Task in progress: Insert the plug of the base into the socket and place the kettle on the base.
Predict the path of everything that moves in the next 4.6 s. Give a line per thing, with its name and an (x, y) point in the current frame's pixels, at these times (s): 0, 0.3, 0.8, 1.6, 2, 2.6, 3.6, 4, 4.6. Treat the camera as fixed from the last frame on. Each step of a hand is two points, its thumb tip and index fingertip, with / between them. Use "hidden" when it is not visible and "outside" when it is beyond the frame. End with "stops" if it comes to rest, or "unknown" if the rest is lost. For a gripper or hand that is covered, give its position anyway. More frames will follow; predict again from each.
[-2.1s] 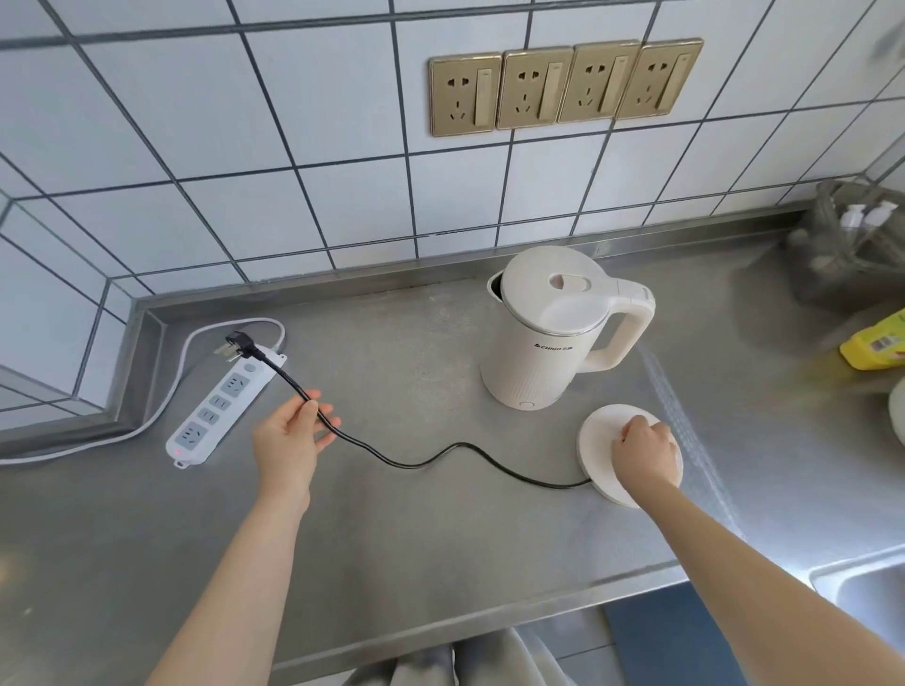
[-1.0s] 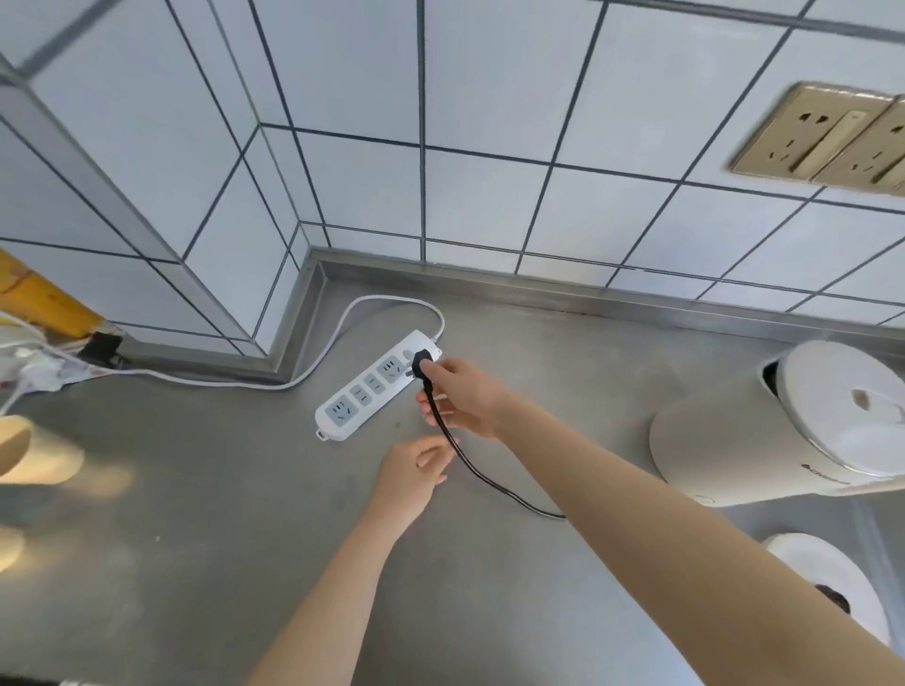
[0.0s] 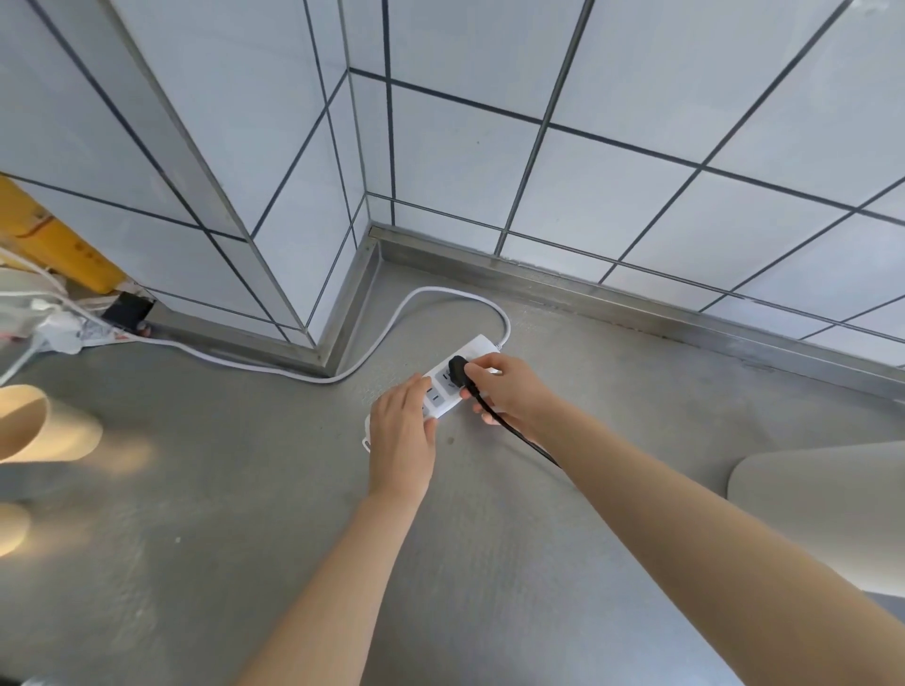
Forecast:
white electric kettle: (827, 509) (827, 509) (827, 509) (827, 509) (827, 509) (827, 509) (842, 477) outside outside
left hand: (429, 422)/(426, 383) (431, 424)/(427, 382) (423, 421)/(437, 363) (426, 421)/(445, 364) (517, 435)/(522, 387) (864, 591)/(850, 542) outside outside outside
right hand: (467, 367)/(462, 373) (464, 368)/(464, 375) (458, 366)/(471, 379) (469, 366)/(487, 386) (641, 405)/(623, 400) outside outside outside outside

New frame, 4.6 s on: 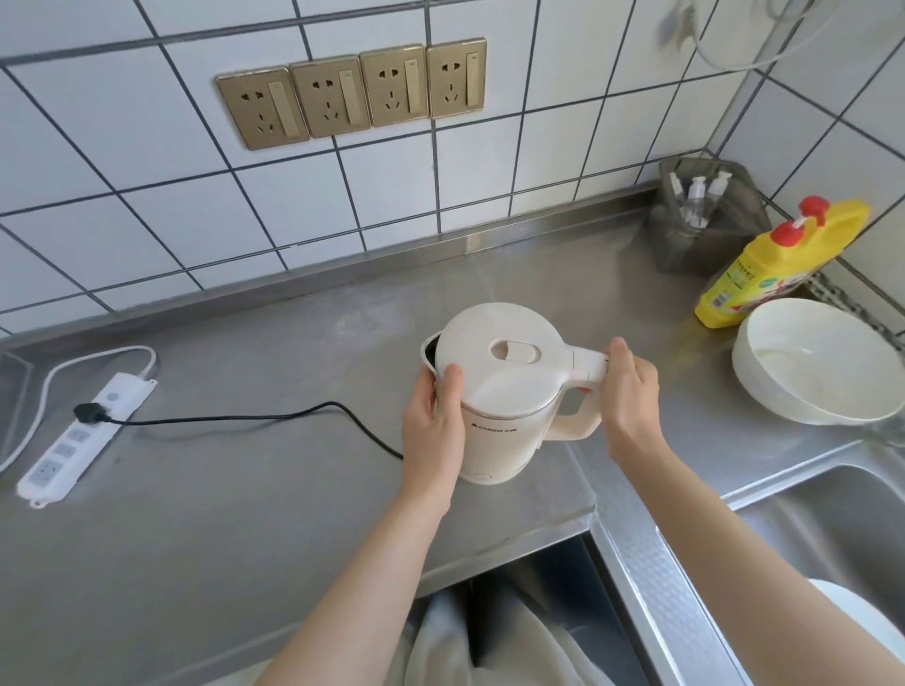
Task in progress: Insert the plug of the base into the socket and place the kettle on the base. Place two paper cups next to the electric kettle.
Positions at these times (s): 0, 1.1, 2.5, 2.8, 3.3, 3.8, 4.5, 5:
white electric kettle: (503, 393) (506, 387) (499, 319) stops
left hand: (453, 365)/(466, 360) (465, 357)/(470, 348) (439, 305)/(445, 299) (345, 395)/(358, 382) outside outside outside outside
right hand: (617, 344)/(606, 381) (613, 342)/(613, 371) (582, 335)/(577, 350) (461, 403)/(463, 380) (109, 614)/(104, 597) outside outside outside

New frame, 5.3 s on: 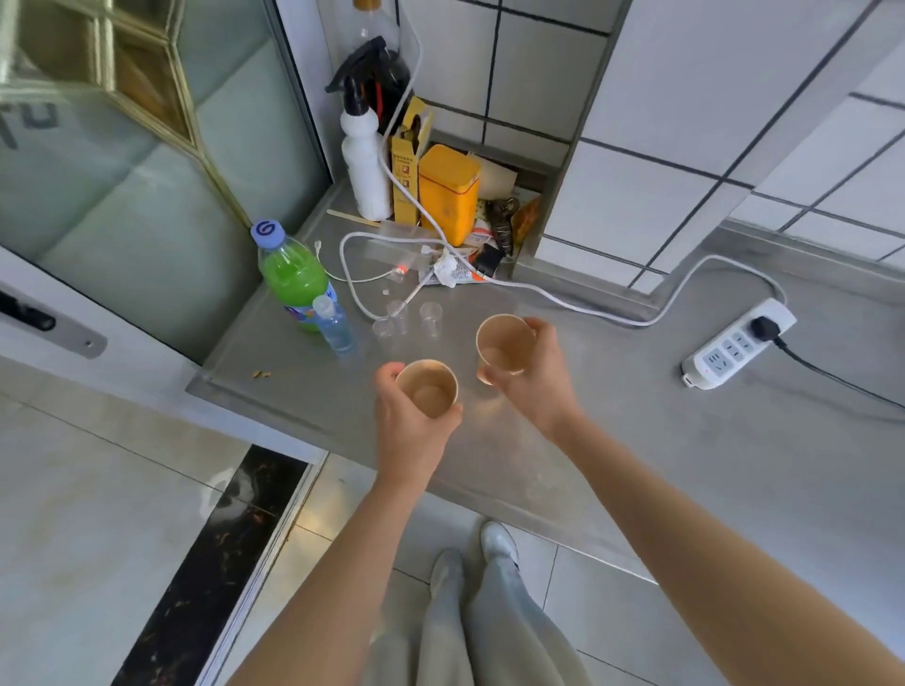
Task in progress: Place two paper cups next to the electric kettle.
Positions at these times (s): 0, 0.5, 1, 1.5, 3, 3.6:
brown paper cup: (427, 392) (548, 444) outside outside outside outside
brown paper cup: (505, 348) (672, 467) outside outside outside outside
left hand: (462, 405)/(407, 368) (582, 484)/(542, 399) outside outside outside outside
right hand: (479, 368)/(523, 322) (632, 484)/(696, 438) outside outside outside outside

